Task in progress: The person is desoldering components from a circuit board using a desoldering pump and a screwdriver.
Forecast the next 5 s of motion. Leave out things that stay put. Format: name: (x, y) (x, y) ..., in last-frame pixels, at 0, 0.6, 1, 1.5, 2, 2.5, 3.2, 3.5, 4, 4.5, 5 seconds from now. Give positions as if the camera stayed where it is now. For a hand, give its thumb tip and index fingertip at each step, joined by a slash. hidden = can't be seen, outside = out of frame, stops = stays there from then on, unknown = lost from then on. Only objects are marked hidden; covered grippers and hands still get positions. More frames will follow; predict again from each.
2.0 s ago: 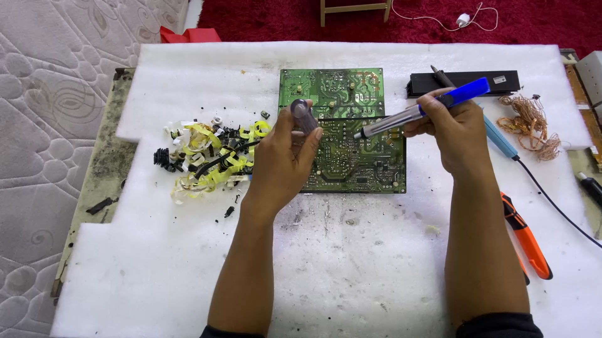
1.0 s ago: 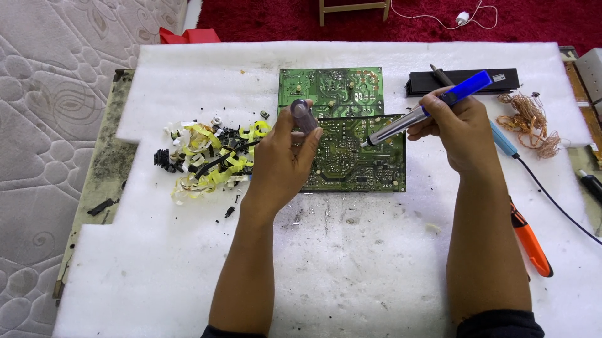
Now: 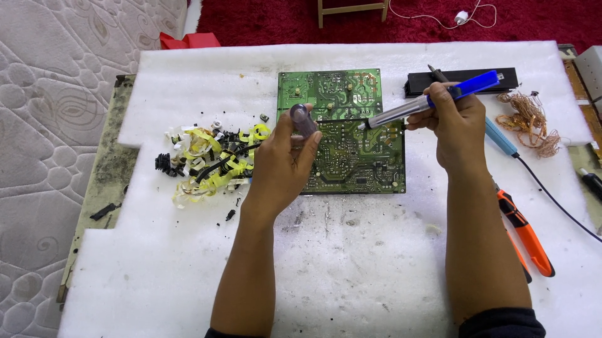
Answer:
blue and silver desoldering pump: (429, 102) (413, 105) (404, 110) (404, 108) (401, 108) (419, 104) (415, 113) (418, 104) (413, 133) (415, 160) (435, 146)
right hand: (436, 85)/(427, 93) (422, 91)/(415, 96) (412, 94)/(405, 101) (413, 94)/(405, 98) (408, 95)/(402, 99) (426, 91)/(420, 95) (419, 99)/(410, 106) (407, 108)/(411, 99) (395, 142)/(401, 127) (386, 154)/(395, 147) (405, 139)/(408, 139)

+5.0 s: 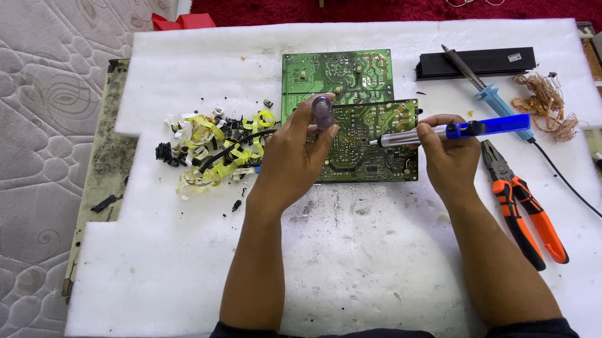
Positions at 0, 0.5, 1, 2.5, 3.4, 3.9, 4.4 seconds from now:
blue and silver desoldering pump: (450, 131) (446, 130) (449, 122) (430, 138) (423, 141) (432, 140) (424, 144)
right hand: (418, 125)/(421, 125) (417, 125)/(423, 123) (419, 120)/(436, 108) (396, 139)/(410, 129) (389, 144)/(401, 133) (399, 140)/(413, 130) (390, 146)/(405, 135)

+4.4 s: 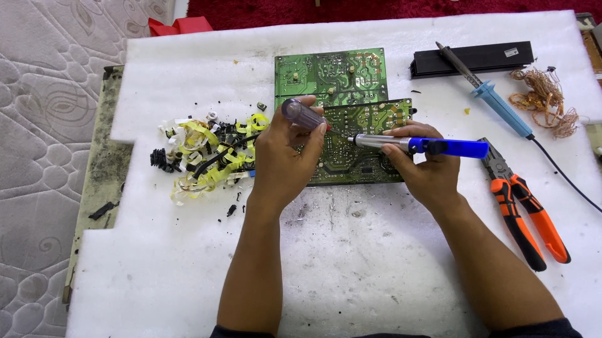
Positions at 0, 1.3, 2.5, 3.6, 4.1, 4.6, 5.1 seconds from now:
screwdriver with translucent purple handle: (307, 115) (307, 112) (312, 115) (322, 122) (319, 124) (315, 133) (307, 138)
blue and silver desoldering pump: (418, 145) (414, 145) (464, 117) (478, 119) (499, 116) (468, 123) (430, 127)
left hand: (320, 128)/(310, 101) (323, 126)/(314, 100) (328, 130)/(320, 104) (342, 139)/(338, 117) (338, 139)/(337, 123) (341, 143)/(337, 136) (330, 154)/(329, 141)
right hand: (382, 147)/(398, 136) (377, 147)/(386, 135) (433, 115)/(441, 109) (441, 119)/(452, 115) (463, 109)/(471, 106) (431, 121)/(445, 112) (398, 138)/(417, 124)

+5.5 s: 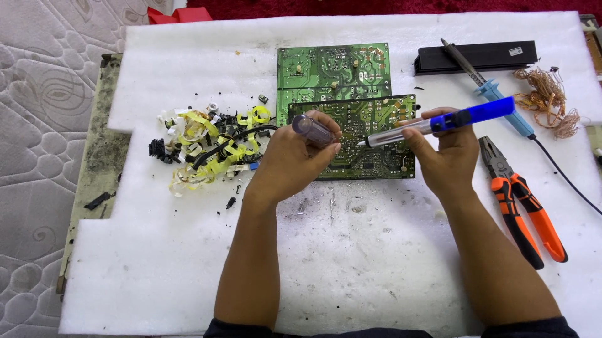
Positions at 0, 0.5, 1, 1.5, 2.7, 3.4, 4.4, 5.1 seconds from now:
screwdriver with translucent purple handle: (316, 131) (320, 130) (321, 130) (321, 130) (327, 130) stops
blue and silver desoldering pump: (435, 124) (411, 147) (414, 148) (483, 113) (438, 138) (400, 148) (498, 126) (418, 137)
left hand: (337, 150)/(337, 137) (341, 148)/(340, 132) stops
right hand: (403, 132)/(423, 120) (376, 153)/(387, 140) (396, 155)/(386, 142) (479, 112)/(477, 100) (462, 138)/(432, 134) (381, 151)/(377, 144) (584, 126)/(494, 137) (436, 132)/(406, 133)

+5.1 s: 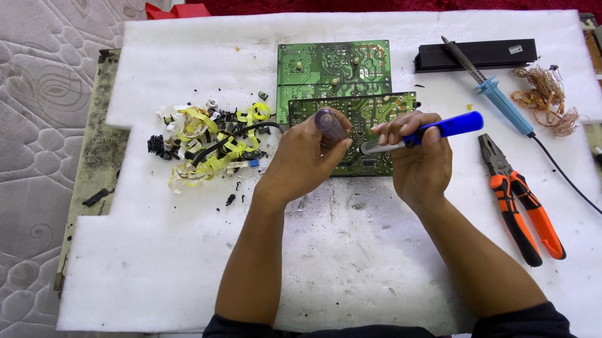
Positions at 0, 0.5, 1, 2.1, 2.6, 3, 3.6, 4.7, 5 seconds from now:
blue and silver desoldering pump: (420, 135) (406, 139) (401, 145) (451, 132) (420, 136) (411, 136) (411, 133) (429, 135) (419, 136)
right hand: (438, 130)/(407, 131) (410, 142)/(389, 139) (383, 148)/(377, 140) (465, 121)/(445, 134) (435, 128)/(411, 137) (422, 131)/(400, 137) (399, 132)/(393, 128) (440, 126)/(422, 130) (432, 130)/(411, 135)

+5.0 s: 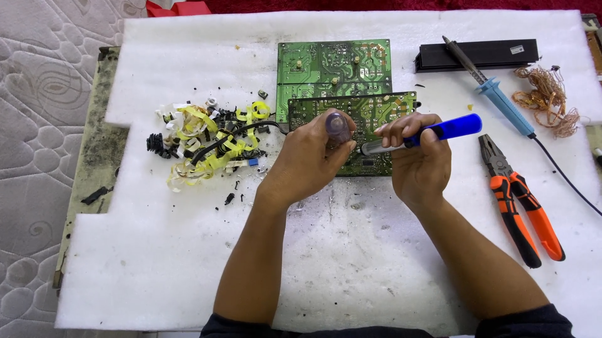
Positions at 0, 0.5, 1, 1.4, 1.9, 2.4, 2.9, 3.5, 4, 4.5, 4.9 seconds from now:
screwdriver with translucent purple handle: (339, 128) (341, 129) (340, 128) (338, 127) (337, 127) (337, 127) (332, 125) (265, 88) (280, 95) (291, 100) (290, 97)
blue and silver desoldering pump: (419, 136) (406, 138) (431, 123) (479, 105) (473, 114) (482, 117) (478, 114) (468, 132) (471, 130) (470, 125) (471, 122)
dark green circuit board: (354, 135) (354, 135) (354, 135) (354, 135) (354, 135) (354, 135) (354, 135) (354, 135) (361, 133) (369, 106) (366, 105)
left hand: (350, 145)/(351, 125) (352, 144)/(351, 124) (352, 145)/(351, 126) (352, 144)/(350, 132) (352, 144)/(351, 131) (352, 144)/(351, 132) (350, 142)/(348, 134) (277, 99)/(276, 97) (288, 109)/(282, 122) (282, 112)/(285, 107) (285, 108)/(286, 98)
right hand: (431, 130)/(410, 135) (386, 138)/(389, 134) (424, 116)/(432, 94) (476, 100)/(486, 83) (542, 101)/(471, 107) (550, 103)/(483, 119) (505, 99)/(480, 99) (445, 118)/(442, 107) (433, 127)/(438, 118) (440, 115)/(445, 104) (445, 107)/(446, 102)

